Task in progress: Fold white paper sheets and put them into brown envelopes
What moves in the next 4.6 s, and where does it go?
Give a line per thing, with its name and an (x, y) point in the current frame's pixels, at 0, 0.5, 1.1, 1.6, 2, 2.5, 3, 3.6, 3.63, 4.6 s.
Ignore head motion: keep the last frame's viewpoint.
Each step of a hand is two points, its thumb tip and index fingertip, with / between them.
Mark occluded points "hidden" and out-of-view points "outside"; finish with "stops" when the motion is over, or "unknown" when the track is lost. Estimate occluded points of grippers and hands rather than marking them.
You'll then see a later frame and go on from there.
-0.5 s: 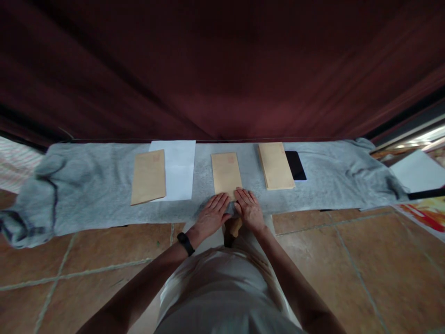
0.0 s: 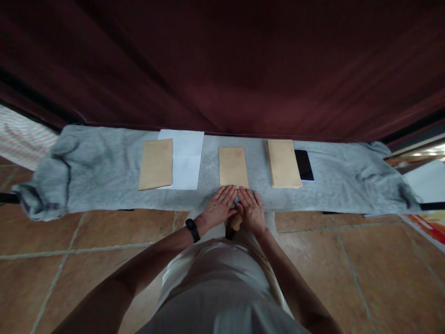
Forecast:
brown envelope: (234, 169) (233, 170) (233, 170) (234, 170) (239, 167) (250, 163) (274, 160) (287, 160) stops
left hand: (237, 210)/(238, 192) (231, 211)/(234, 193) (226, 209)/(226, 190) (224, 193)/(222, 179) (237, 190)/(234, 177) (247, 191)/(243, 182) (268, 183)/(265, 173) (279, 179)/(275, 171) (279, 179)/(275, 171) (284, 178)/(278, 170)
right hand: (238, 205)/(237, 191) (240, 205)/(239, 191) (245, 205)/(245, 192) (244, 204)/(244, 191) (245, 196)/(244, 185) (257, 189)/(252, 191) (282, 184)/(273, 190) (293, 181)/(284, 188) stops

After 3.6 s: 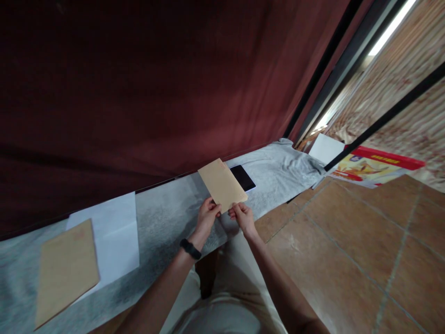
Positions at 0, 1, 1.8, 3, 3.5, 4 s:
left hand: (223, 206)/(219, 199) (228, 202)/(222, 196) (227, 201)/(217, 193) (224, 203)/(215, 192) (232, 190)/(226, 177) (233, 188)/(227, 177)
right hand: (233, 203)/(232, 212) (236, 202)/(235, 208) (248, 198)/(245, 195) stops

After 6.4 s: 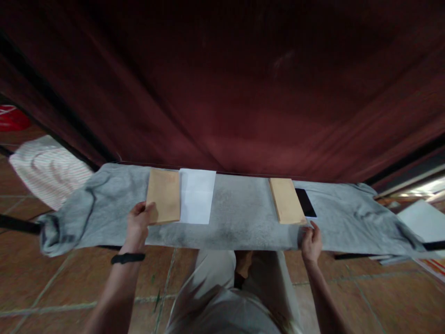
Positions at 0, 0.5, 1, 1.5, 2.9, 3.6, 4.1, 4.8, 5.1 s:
brown envelope: (163, 196) (236, 203) (239, 202) (237, 202) (155, 201) (168, 199) (177, 197) stops
white paper sheet: (195, 196) (195, 196) (195, 196) (195, 196) (212, 202) (238, 206) (242, 209) stops
left hand: (156, 201)/(151, 205) (230, 211)/(226, 213) (232, 212)/(229, 209) (232, 218)/(225, 206) (156, 217)/(145, 215) unknown
right hand: (310, 229)/(311, 223) (265, 228)/(261, 222) (250, 221)/(250, 214) (247, 216)/(248, 212) (232, 215)/(233, 221) (259, 225)/(259, 233) (266, 227)/(265, 233) (253, 214)/(252, 205) (245, 213)/(246, 203)

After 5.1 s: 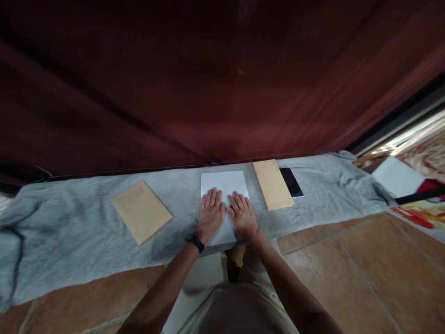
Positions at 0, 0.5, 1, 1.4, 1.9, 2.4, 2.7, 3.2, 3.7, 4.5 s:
left hand: (222, 205)/(220, 192) (227, 199)/(227, 187) (216, 207)/(214, 195) (225, 242)/(229, 225) (228, 242)/(235, 228) (215, 242)/(219, 240) (204, 242)/(205, 238) (200, 217)/(199, 223) (200, 209)/(200, 215) (202, 209)/(201, 212)
right hand: (229, 209)/(228, 198) (236, 209)/(237, 195) (236, 208)/(238, 195) (237, 208)/(237, 196) (242, 243)/(236, 227) (253, 234)/(245, 230) (253, 232)/(249, 231) (247, 206)/(247, 212) (244, 201)/(244, 201) (242, 202)/(239, 191)

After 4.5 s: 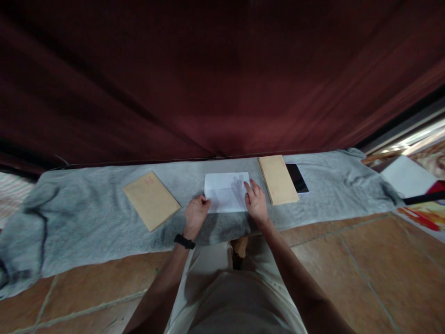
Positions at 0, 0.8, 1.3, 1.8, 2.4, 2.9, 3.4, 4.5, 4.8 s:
left hand: (208, 201)/(207, 204) (208, 197)/(206, 201) (209, 195)/(205, 198) (209, 192)/(204, 194) (208, 187)/(204, 190) (207, 184)/(204, 188) (208, 185)/(203, 186) (227, 189)/(224, 178) (214, 196)/(210, 185)
right hand: (247, 196)/(244, 185) (242, 196)/(239, 188) (242, 193)/(239, 186) (241, 190)/(238, 183) (241, 185)/(238, 179) (240, 183)/(237, 176) (238, 184)/(237, 175) (231, 192)/(230, 182) (231, 191)/(229, 181)

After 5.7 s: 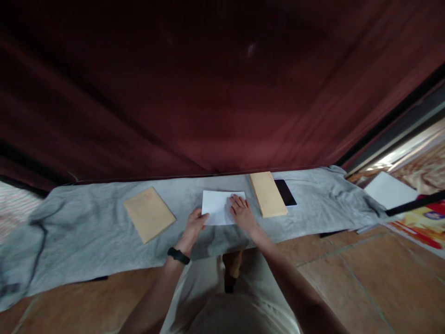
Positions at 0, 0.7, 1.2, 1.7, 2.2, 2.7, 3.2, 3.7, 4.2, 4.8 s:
left hand: (211, 214)/(208, 216) (204, 221)/(199, 211) (225, 220)/(224, 208) (222, 219)/(222, 207) (224, 213)/(221, 202) (215, 217)/(208, 206) (214, 220)/(207, 207) (217, 214)/(212, 204) (213, 217)/(208, 205) (222, 229)/(221, 217)
right hand: (231, 209)/(229, 200) (228, 221)/(226, 210) (231, 217)/(227, 208) (226, 212)/(226, 202) (231, 212)/(231, 201) (232, 212)/(233, 200) (222, 217)/(223, 205) (231, 218)/(234, 205) (231, 218)/(234, 205) (234, 212)/(235, 203)

